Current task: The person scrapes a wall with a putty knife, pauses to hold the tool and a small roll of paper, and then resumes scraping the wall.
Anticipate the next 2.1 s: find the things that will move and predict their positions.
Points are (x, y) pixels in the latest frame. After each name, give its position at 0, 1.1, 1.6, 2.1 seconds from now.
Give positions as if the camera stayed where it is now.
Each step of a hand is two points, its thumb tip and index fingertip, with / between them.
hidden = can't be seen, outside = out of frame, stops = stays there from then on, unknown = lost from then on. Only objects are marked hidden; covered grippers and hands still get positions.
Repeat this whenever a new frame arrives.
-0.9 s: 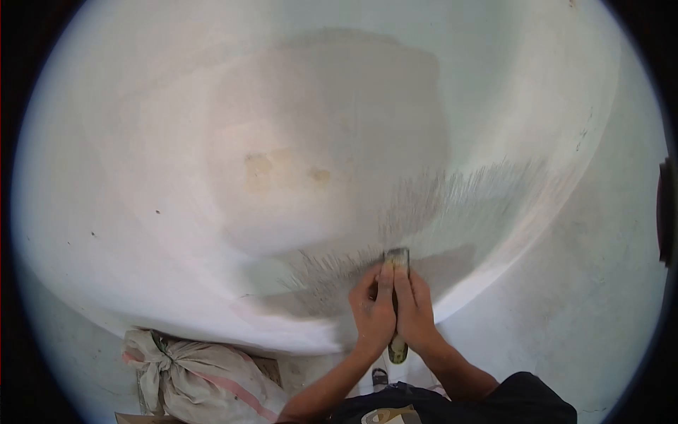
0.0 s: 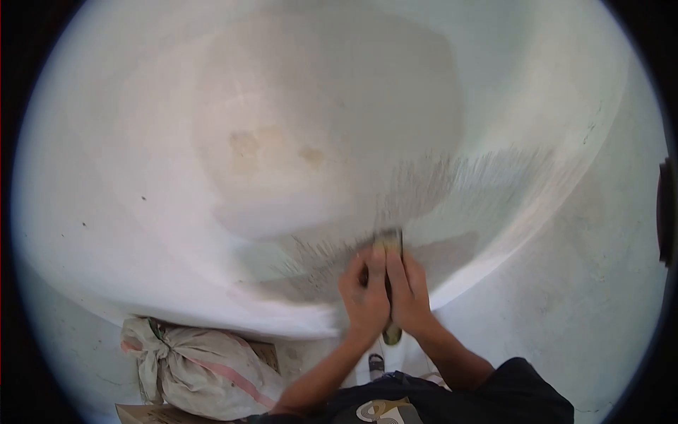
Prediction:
left hand: (377, 252)/(383, 254) (372, 247)/(378, 246) (376, 230)/(383, 231) (389, 215)/(400, 218)
right hand: (393, 254)/(377, 261) (388, 248)/(370, 257) (393, 233)/(372, 242) (410, 220)/(386, 233)

